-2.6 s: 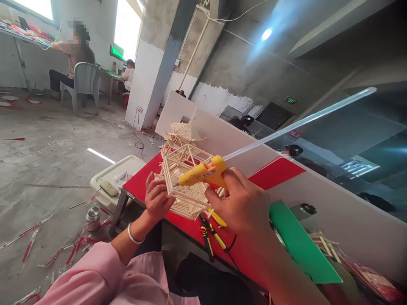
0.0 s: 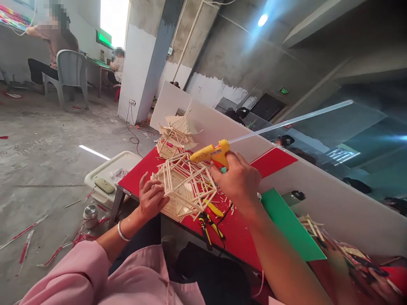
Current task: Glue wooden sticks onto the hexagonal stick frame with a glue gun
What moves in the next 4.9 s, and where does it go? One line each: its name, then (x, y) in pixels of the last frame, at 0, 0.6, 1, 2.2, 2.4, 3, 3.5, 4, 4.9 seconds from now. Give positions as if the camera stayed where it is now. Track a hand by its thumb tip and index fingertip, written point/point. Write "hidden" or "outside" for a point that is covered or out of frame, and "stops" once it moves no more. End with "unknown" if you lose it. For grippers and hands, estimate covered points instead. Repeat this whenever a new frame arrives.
yellow hot glue gun: (213, 153) (206, 157) (206, 161) (187, 162) (198, 163) (214, 172) stops
hexagonal wooden stick frame: (184, 186) (174, 183) (175, 184) (172, 183) (176, 184) (184, 184) stops
left hand: (168, 192)/(164, 198) (171, 192)/(169, 197) (144, 196)/(146, 194) (158, 184)/(151, 188) (160, 184)/(153, 190) (164, 184)/(156, 193) (166, 185)/(158, 193) (164, 185)/(156, 194) (164, 185)/(154, 194)
right hand: (215, 163)/(220, 156) (204, 167)/(211, 162) (205, 171)/(211, 165) (189, 169)/(193, 165) (198, 171)/(203, 166) (215, 182)/(218, 174) stops

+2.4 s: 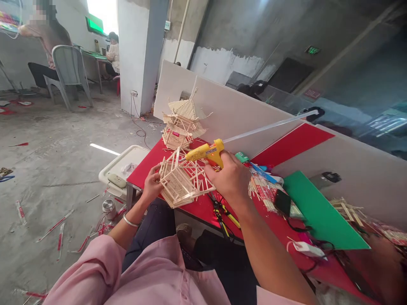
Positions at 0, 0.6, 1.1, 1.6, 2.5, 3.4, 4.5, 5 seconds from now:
yellow hot glue gun: (209, 152) (228, 163) (225, 162) (225, 162) (227, 163) (236, 167) (234, 171) (232, 171)
hexagonal wooden stick frame: (185, 177) (194, 178) (195, 177) (194, 178) (194, 178) (189, 185) (185, 188) (184, 188)
left hand: (168, 178)/(162, 184) (172, 179)/(165, 188) (175, 180)/(167, 189) (172, 180)/(165, 189) (172, 179)/(163, 190) (161, 185)/(158, 192) (158, 187)/(155, 192) (158, 186)/(155, 192)
right hand: (209, 162)/(214, 156) (230, 174)/(235, 164) (233, 174)/(234, 164) (233, 173)/(234, 163) (234, 174)/(235, 165) (244, 175)/(246, 170) (244, 178)/(245, 171) (242, 178)/(244, 171)

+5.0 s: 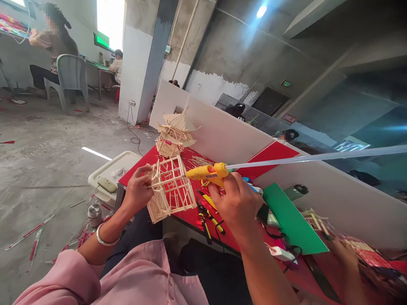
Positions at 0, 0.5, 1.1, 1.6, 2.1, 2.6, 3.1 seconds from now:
yellow hot glue gun: (211, 173) (212, 175) (215, 159) (204, 154) (206, 154) stops
hexagonal wooden stick frame: (171, 187) (172, 188) (178, 197) (177, 198) (176, 197) (170, 192) (168, 192)
left hand: (148, 187)/(145, 192) (147, 188)/(145, 193) (155, 193)/(148, 203) (155, 195)/(147, 203) (152, 195)/(147, 202) (144, 193)/(142, 201) (143, 193)/(143, 201)
right hand: (218, 179)/(219, 173) (217, 181)/(221, 176) (215, 168)/(221, 162) (210, 163)/(211, 155) (213, 164)/(213, 156) stops

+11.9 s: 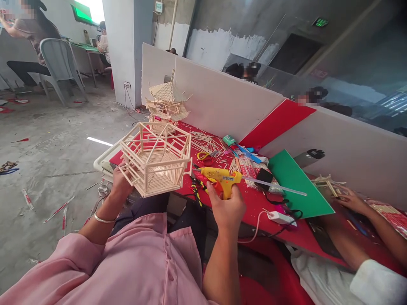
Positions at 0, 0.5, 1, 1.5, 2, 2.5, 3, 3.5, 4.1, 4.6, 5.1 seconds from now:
yellow hot glue gun: (222, 179) (217, 179) (207, 177) (201, 175) (207, 176) (229, 181) (211, 181) (211, 167) (222, 178) (197, 173) (189, 173)
hexagonal wooden stick frame: (156, 158) (162, 152) stops
left hand: (141, 168)/(137, 162) (144, 157)/(138, 164) (148, 159)/(143, 163) (141, 164)/(142, 163) (141, 165)/(137, 159) (153, 182)/(154, 181) (200, 210)/(200, 191) (206, 199)/(204, 183) (200, 196)/(199, 198) (197, 202)/(195, 204) unknown
right hand: (208, 182)/(220, 189) (206, 184)/(216, 191) (196, 183)/(205, 188) (193, 179)/(200, 184) (198, 179)/(204, 183) (227, 191)/(230, 187) (212, 192)/(214, 188) (211, 176)/(212, 172) (213, 184)/(218, 182) (192, 180)/(192, 184) (185, 181)/(190, 176)

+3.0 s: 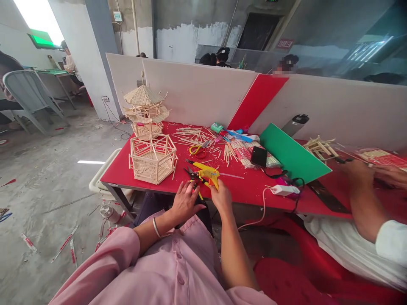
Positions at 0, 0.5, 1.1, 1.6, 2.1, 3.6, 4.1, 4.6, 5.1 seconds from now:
yellow hot glue gun: (209, 174) (205, 160) (218, 167) (190, 170) (182, 172) (169, 151) (178, 159) (183, 166) (182, 168)
left hand: (205, 206)/(200, 187) (208, 193)/(202, 177) (201, 192)/(201, 194) (199, 199)/(199, 201) unknown
right hand: (212, 185)/(213, 180) (207, 168)/(208, 165) (211, 176)/(215, 173) (187, 178)/(189, 182) (181, 181)/(185, 175) (168, 156)/(177, 155) (174, 166)/(181, 161) (182, 173)/(186, 170) (183, 174)/(186, 172)

